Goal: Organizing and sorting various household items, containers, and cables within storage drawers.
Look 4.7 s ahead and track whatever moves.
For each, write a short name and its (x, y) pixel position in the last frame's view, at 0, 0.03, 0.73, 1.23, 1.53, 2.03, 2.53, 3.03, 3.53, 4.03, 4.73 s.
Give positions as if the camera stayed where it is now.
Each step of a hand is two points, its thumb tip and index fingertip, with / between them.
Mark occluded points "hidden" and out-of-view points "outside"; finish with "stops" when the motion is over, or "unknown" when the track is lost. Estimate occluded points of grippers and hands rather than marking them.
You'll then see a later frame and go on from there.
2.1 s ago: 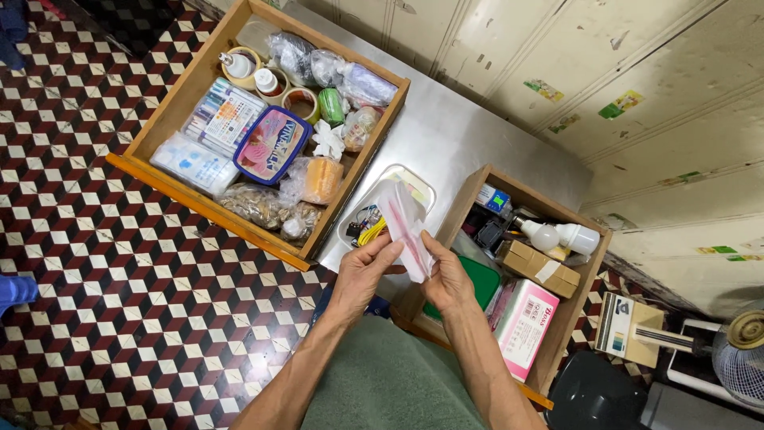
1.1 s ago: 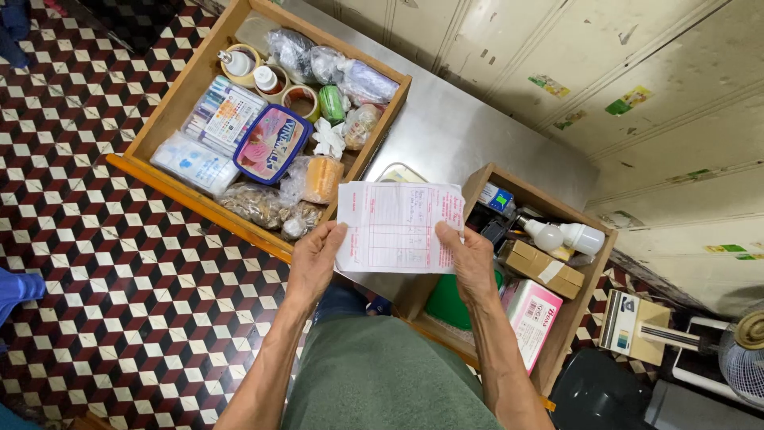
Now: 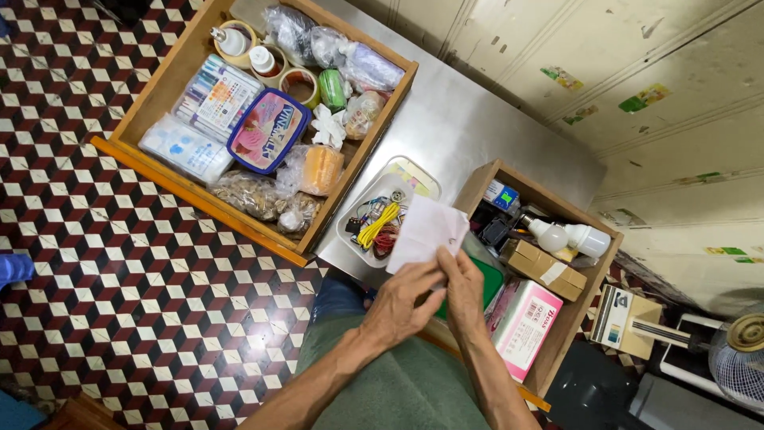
white paper receipt: (427, 234) (430, 238) (430, 252) (417, 259) (412, 277) (412, 301) (449, 240) (442, 195) (388, 183) (390, 181) (390, 194)
yellow cable: (378, 223) (378, 223) (378, 223) (378, 223) (378, 223) (378, 223) (388, 220) (377, 205) (353, 215) (359, 219) (399, 218)
left hand: (445, 287)/(450, 269) (449, 293)/(456, 276) (420, 251)/(389, 215) (410, 262)/(409, 263) (411, 278)/(406, 281) (404, 292)/(404, 263) (386, 239)/(378, 232) (374, 217)/(369, 215) (343, 231)/(343, 227) (351, 231)/(353, 228) (390, 233)/(390, 222)
right hand: (445, 250)/(432, 244) (443, 255)/(437, 246) (447, 267)/(465, 236) (442, 275)/(443, 252) (449, 289)/(456, 273) (421, 304)/(417, 316) (465, 250)/(467, 244) (457, 206)/(454, 201) (400, 187)/(403, 170) (386, 219)/(379, 202) (403, 230)/(402, 221)

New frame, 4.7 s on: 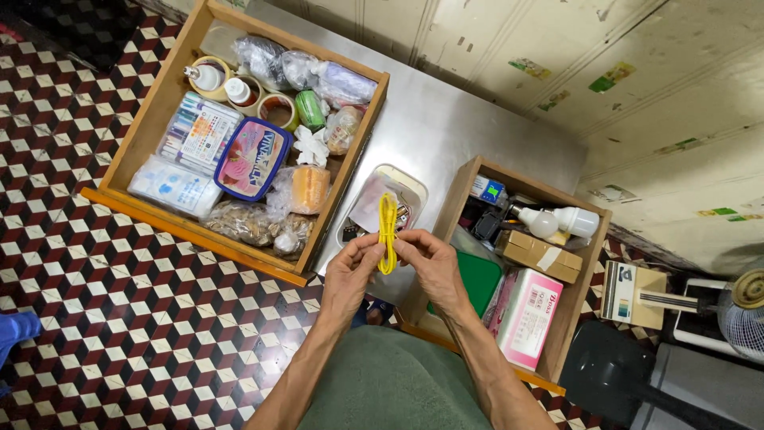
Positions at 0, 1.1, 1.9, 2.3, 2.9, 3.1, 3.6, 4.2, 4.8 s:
yellow cable: (387, 233) (381, 258) (396, 257) (397, 252) (407, 251) (407, 256) (408, 252) (408, 248) (377, 237)
thin yellow twist tie: (388, 238) (392, 251) (404, 252) (403, 249) hidden hidden hidden hidden (476, 201)
left hand: (381, 248)/(380, 236) (382, 255)/(391, 241) (404, 257)/(405, 240) (403, 253)/(406, 241) (410, 260)/(409, 236) (408, 267)/(408, 244) (413, 263)/(413, 246) (411, 256)/(409, 236) (377, 245)/(379, 234)
right hand: (394, 243)/(392, 235) (399, 255)/(395, 253) (415, 259)/(409, 259) (411, 251)/(414, 258) (411, 259)/(409, 254) (412, 266)/(409, 259) (423, 256)/(418, 258) (431, 244)/(431, 248) (500, 221)/(503, 222)

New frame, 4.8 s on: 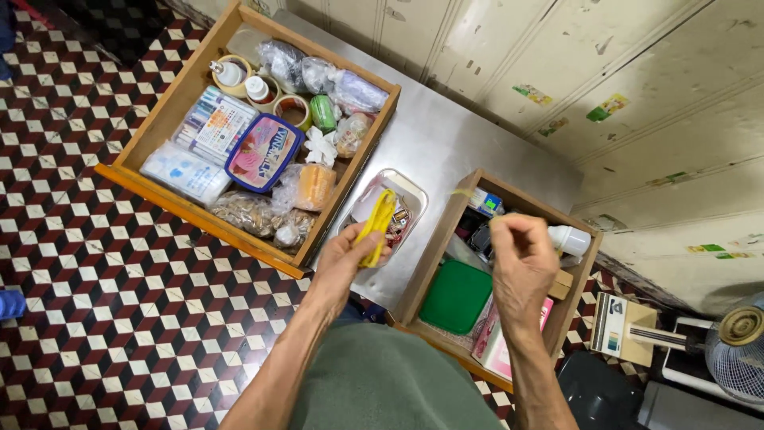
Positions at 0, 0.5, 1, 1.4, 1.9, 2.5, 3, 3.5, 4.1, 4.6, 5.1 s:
yellow cable: (377, 227) (396, 241) (399, 230) (389, 221) (395, 206) (386, 170) (373, 202) (390, 188) (430, 175) (460, 196) (426, 192)
thin yellow twist tie: (473, 202) (419, 214) (412, 226) (466, 202) (554, 193) (605, 191) (670, 220) (649, 199) (673, 46) (629, 48) (538, 199)
left hand: (376, 238)/(379, 230) (404, 247)/(398, 243) (408, 235)/(399, 225) (335, 208)/(340, 211) (269, 192)/(273, 195) (182, 169)/(187, 174) (81, 158)/(76, 159) (160, 157)/(160, 159) (317, 177)/(311, 199) (399, 253)/(393, 260) (402, 194)/(415, 189)
right hand: (495, 222)/(497, 223) (431, 224)/(434, 220) (429, 226)/(429, 227) (493, 223)/(493, 221) (566, 218)/(569, 218) (606, 221)/(613, 221) (664, 246)/(674, 247) (638, 227)/(651, 230) (664, 88)/(667, 95) (616, 94)/(619, 97) (548, 224)/(546, 220)

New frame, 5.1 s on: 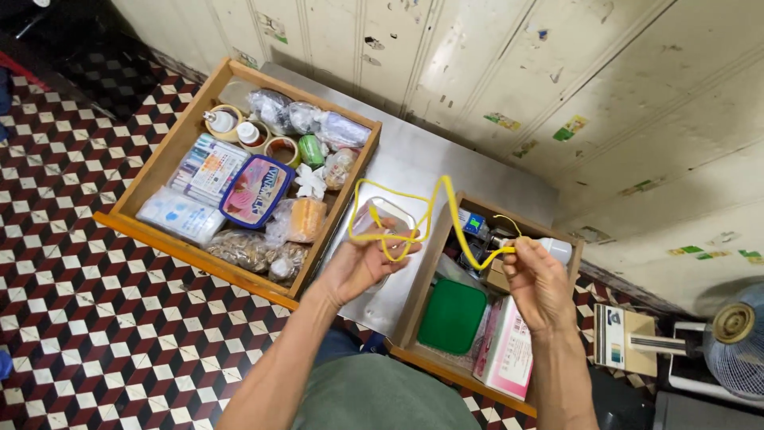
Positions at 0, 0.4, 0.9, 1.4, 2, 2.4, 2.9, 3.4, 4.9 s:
yellow cable: (406, 221) (368, 212) (374, 210) (362, 223) (281, 203) (322, 190) (332, 190) (323, 182) (286, 153)
thin yellow twist tie: (510, 221) (530, 223) (541, 147) (510, 140) (385, 218) (376, 201) (359, 169) (346, 146) hidden
left hand: (382, 225)/(394, 219) (352, 216)/(368, 193) (306, 180)/(387, 223) (348, 200)/(366, 203) (254, 189)/(233, 164) (317, 192)/(322, 189) (317, 176)/(330, 174) (321, 187)/(329, 220) (296, 162)/(296, 152)
right hand: (521, 243)/(519, 240) (543, 244)/(544, 242) (552, 170)/(553, 169) (520, 162)/(522, 161) (399, 230)/(401, 229) (362, 207)/(362, 207) (381, 177)/(381, 182) (373, 167)/(372, 169) (351, 162)/(353, 164)

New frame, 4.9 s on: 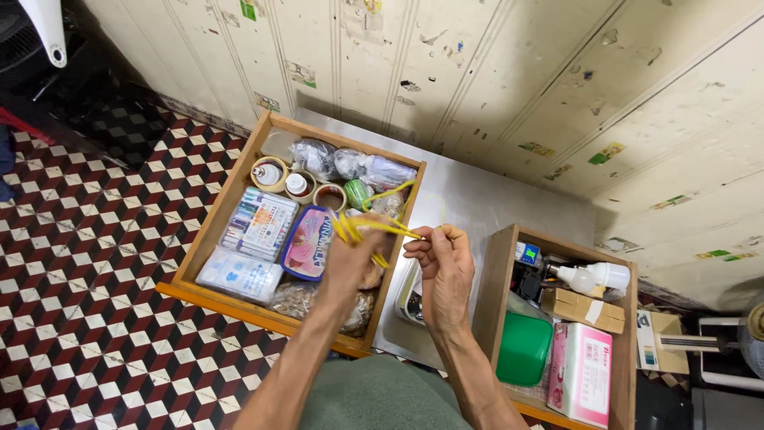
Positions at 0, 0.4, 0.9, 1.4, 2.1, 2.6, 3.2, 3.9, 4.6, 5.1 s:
yellow cable: (370, 227) (360, 235) (361, 224) (370, 247) (356, 253) (354, 248) (386, 269) (461, 286) (495, 297) (470, 304)
left hand: (384, 236)/(379, 225) (380, 231)/(384, 221) (368, 231)/(362, 256) (384, 256)/(377, 247) (386, 236)/(392, 238) (373, 266)/(365, 253) (387, 284)/(397, 281) (448, 311)/(457, 276) (495, 319)/(490, 270) (473, 321)/(467, 291)
right hand: (439, 232)/(437, 231) (409, 240)/(407, 242) (421, 219)/(420, 223) (404, 234)/(398, 234) (379, 259)/(376, 258) (403, 265)/(400, 264) (390, 287)/(387, 290) (452, 298)/(458, 288) (484, 301)/(479, 299) (473, 305)/(463, 310)

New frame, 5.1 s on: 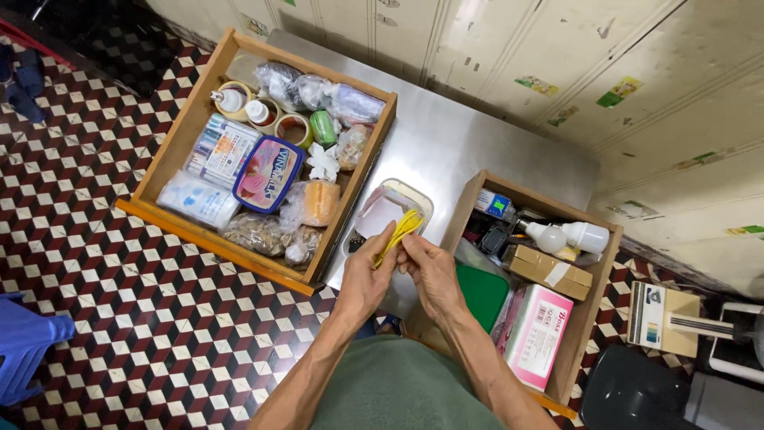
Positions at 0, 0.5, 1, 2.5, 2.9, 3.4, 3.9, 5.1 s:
yellow cable: (399, 235) (401, 232) (400, 233) (404, 255) (391, 258) (380, 262) (389, 258) (389, 247)
thin yellow twist tie: hidden hidden hidden (412, 255) (399, 260) (389, 255) (397, 254) (394, 248)
left hand: (396, 252)/(396, 221) (394, 252)/(401, 222) (392, 253)/(395, 222) (412, 259)/(415, 246) (395, 260)/(406, 250) (383, 260)/(397, 251) (389, 257)/(404, 248) (394, 249)/(393, 239)
right hand: (403, 237)/(394, 242) (401, 239)/(389, 246) (399, 246)/(395, 247) (421, 259)/(421, 261) (401, 259)/(405, 261) (383, 259)/(378, 258) (399, 255)/(396, 259) (400, 254)/(400, 252)

